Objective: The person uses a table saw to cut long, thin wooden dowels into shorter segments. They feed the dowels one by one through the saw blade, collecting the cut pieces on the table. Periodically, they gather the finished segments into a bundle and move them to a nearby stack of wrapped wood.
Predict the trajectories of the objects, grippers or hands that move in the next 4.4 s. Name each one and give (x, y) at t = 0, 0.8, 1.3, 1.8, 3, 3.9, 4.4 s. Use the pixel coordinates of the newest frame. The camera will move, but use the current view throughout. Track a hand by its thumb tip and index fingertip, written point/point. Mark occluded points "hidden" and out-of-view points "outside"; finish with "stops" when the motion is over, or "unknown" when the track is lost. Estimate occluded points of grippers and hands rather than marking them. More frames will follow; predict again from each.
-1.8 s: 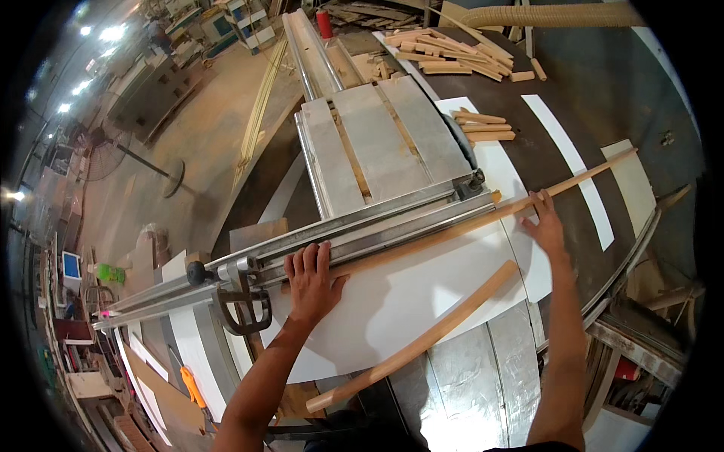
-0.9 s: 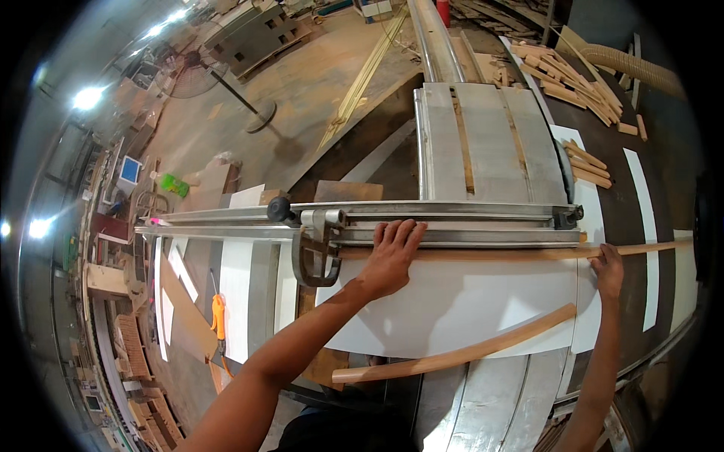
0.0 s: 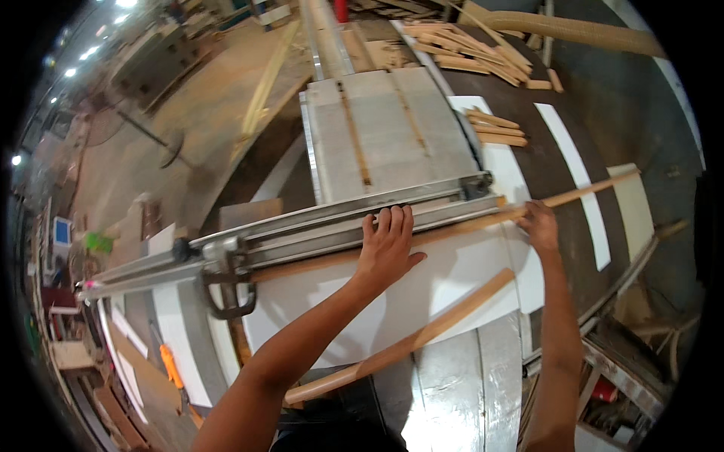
long wooden dowel: (466, 227) (477, 225) (477, 222) (477, 221) (474, 222) (495, 211) (577, 201)
left hand: (422, 254)/(406, 209) (440, 244)/(424, 205) (439, 242)/(424, 202) (439, 242)/(424, 201) (439, 241)/(424, 200) (437, 237)/(421, 197) (434, 234)/(421, 193)
right hand: (520, 224)/(526, 205) (521, 220)/(529, 204) (538, 213)/(546, 197) (539, 212)/(545, 196) (538, 210)/(545, 195) (537, 208)/(543, 192) (545, 230)/(555, 209)

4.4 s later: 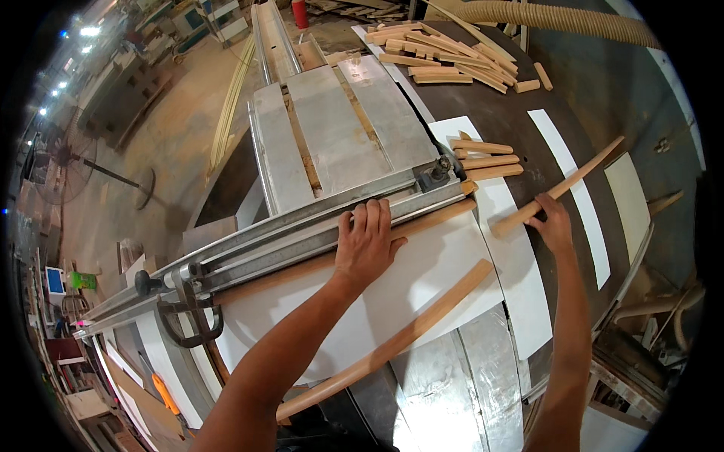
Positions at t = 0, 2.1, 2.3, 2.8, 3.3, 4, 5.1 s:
long wooden dowel: (562, 188) (527, 365) (519, 361) (446, 297) (442, 292) (455, 278) (424, 244)
cut wooden dowel segment: (394, 346) (394, 346) (387, 359) (394, 385) stops
cut wooden dowel segment: (345, 255) (367, 320) (377, 355) (391, 374) stops
sliding saw table with metal fence: (337, 221) (317, 239) stops
left hand: (402, 242)/(382, 200) (391, 369)/(382, 318) (384, 376)/(393, 353) (313, 358)/(294, 337) (288, 338)/(279, 335) (316, 322)/(313, 306) (358, 278)/(336, 232)
right hand: (529, 222)/(538, 198) (439, 423)/(453, 402) (430, 402)/(447, 382) (336, 329)/(349, 307) (340, 327)/(351, 306) (371, 315)/(376, 290) (512, 222)/(522, 199)

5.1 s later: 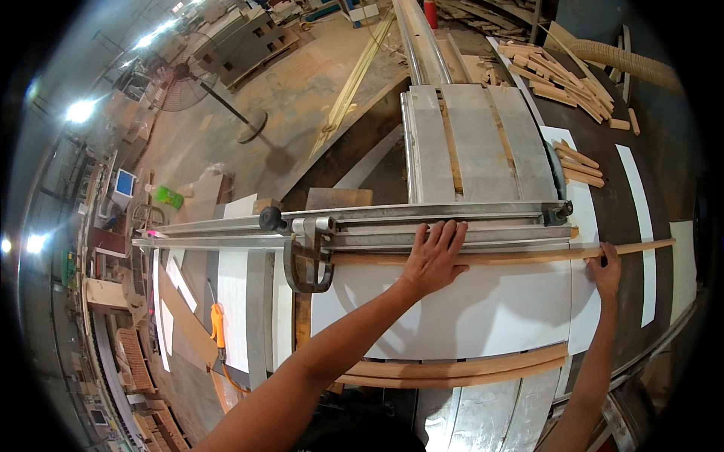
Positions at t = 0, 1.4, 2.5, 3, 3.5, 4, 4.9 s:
long wooden dowel: (520, 258) (518, 254) (533, 248) (534, 247) (537, 247) (538, 246) (573, 242)
sliding saw table with metal fence: (436, 225) (436, 225) (462, 226) stops
left hand: (464, 269)/(463, 223) (496, 265)/(493, 219) (512, 260)/(509, 219) (511, 258)/(508, 218) stops
right hand: (590, 263)/(603, 244) (595, 258)/(604, 240) (586, 253)/(600, 237) (596, 251)/(607, 234) stops

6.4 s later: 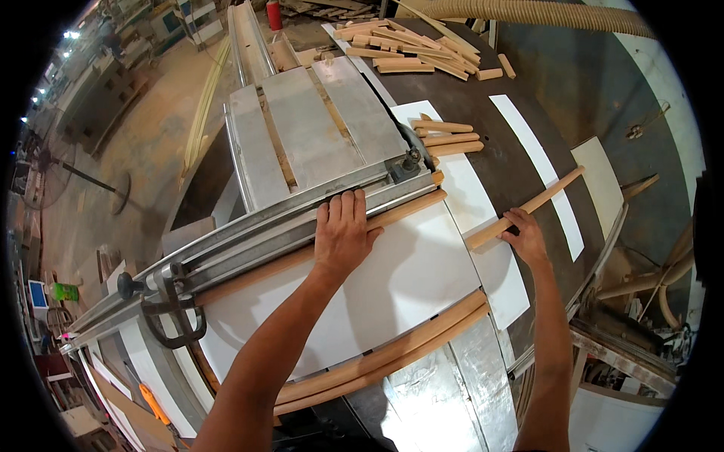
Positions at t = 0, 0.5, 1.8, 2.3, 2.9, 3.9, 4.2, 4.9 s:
long wooden dowel: (529, 207) (532, 221) (400, 231) (371, 231) (345, 243) (353, 238) (355, 231) (354, 229)
cut wooden dowel segment: (321, 249) (317, 252) (362, 349) stops
left hand: (378, 233)/(359, 193) (365, 244)/(366, 209) (334, 331)/(313, 290) (309, 283)/(275, 236) (295, 269)/(275, 233) (320, 262)/(293, 227) (313, 258)/(286, 224) (311, 257)/(285, 225)
right hand: (502, 236)/(508, 214) (509, 251)/(515, 228) (385, 231)/(414, 230) (373, 226)/(380, 229) (334, 244)/(345, 244) (384, 219)/(410, 218) (377, 216)/(403, 215) (375, 215)/(404, 212)

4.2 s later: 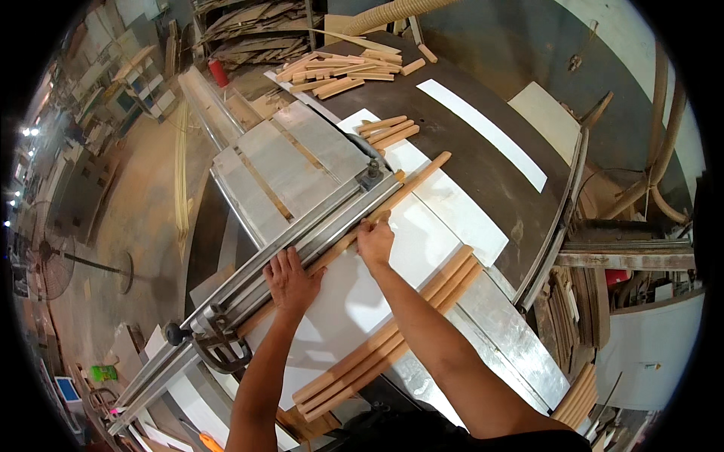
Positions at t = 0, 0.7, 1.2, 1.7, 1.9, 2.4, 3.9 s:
long wooden dowel: (350, 238) (348, 237) (348, 234) (325, 251) (323, 250) (325, 248) (411, 349)
cut wooden dowel segment: (399, 350) (399, 350) (399, 350) (399, 350) (399, 350) (399, 350) (433, 383)
cut wooden dowel segment: (394, 342) (394, 342) (394, 342) (394, 342) (394, 342) (394, 342) (427, 371)
cut wooden dowel segment: (388, 332) (388, 332) (388, 332) (388, 332) (388, 332) (388, 332) (419, 360)
sliding saw table with metal fence: (303, 235) (300, 237) (299, 234) (298, 236) (297, 235) (295, 238) (311, 276)
left hand: (322, 270)/(292, 249) (320, 270)/(291, 249) (320, 270)/(290, 249) (318, 269)/(288, 248) (318, 267)/(289, 249) (320, 264)/(291, 248) (417, 391)/(417, 360)
right hand: (363, 221)/(385, 214) (362, 221)/(384, 212) (360, 220)/(383, 211) (357, 219)/(382, 209) (356, 217)/(381, 207) (357, 213)/(380, 205) (444, 439)/(451, 431)

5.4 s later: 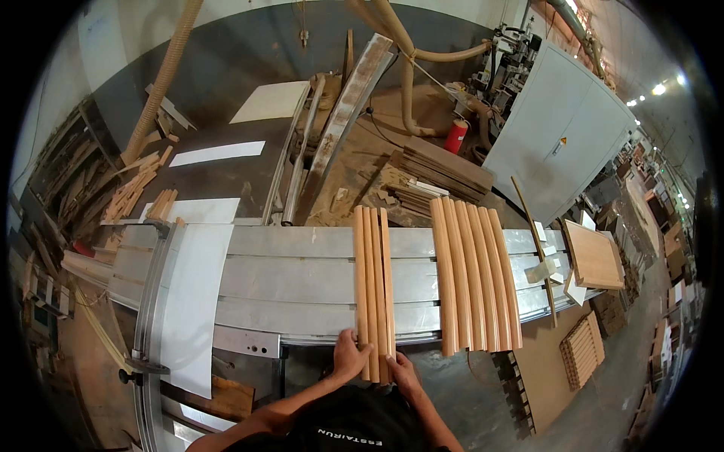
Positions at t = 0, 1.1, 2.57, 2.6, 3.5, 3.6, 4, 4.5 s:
long wooden dowel: (361, 292) (354, 296) (439, 271) (440, 271) (447, 275) stops
cut wooden dowel segment: (388, 294) (387, 295) (465, 273) stops
cut wooden dowel segment: (379, 294) (374, 296) (457, 273) stops
cut wooden dowel segment: (370, 293) (363, 296) (446, 272) (447, 272) (453, 275) stops
left hand: (372, 344)/(354, 331) (350, 344)/(340, 334) (438, 291)/(430, 273) (439, 291)/(432, 273) (413, 313)/(412, 303) (412, 335)/(409, 328) (359, 390)/(349, 390) (366, 432)/(366, 433)
right hand: (390, 353)/(386, 351) (400, 381)/(401, 378) (450, 361)/(454, 352) (453, 359)/(456, 351) (536, 352)/(520, 354) (543, 346)/(527, 340) (544, 337)/(529, 326) (476, 365)/(469, 371)

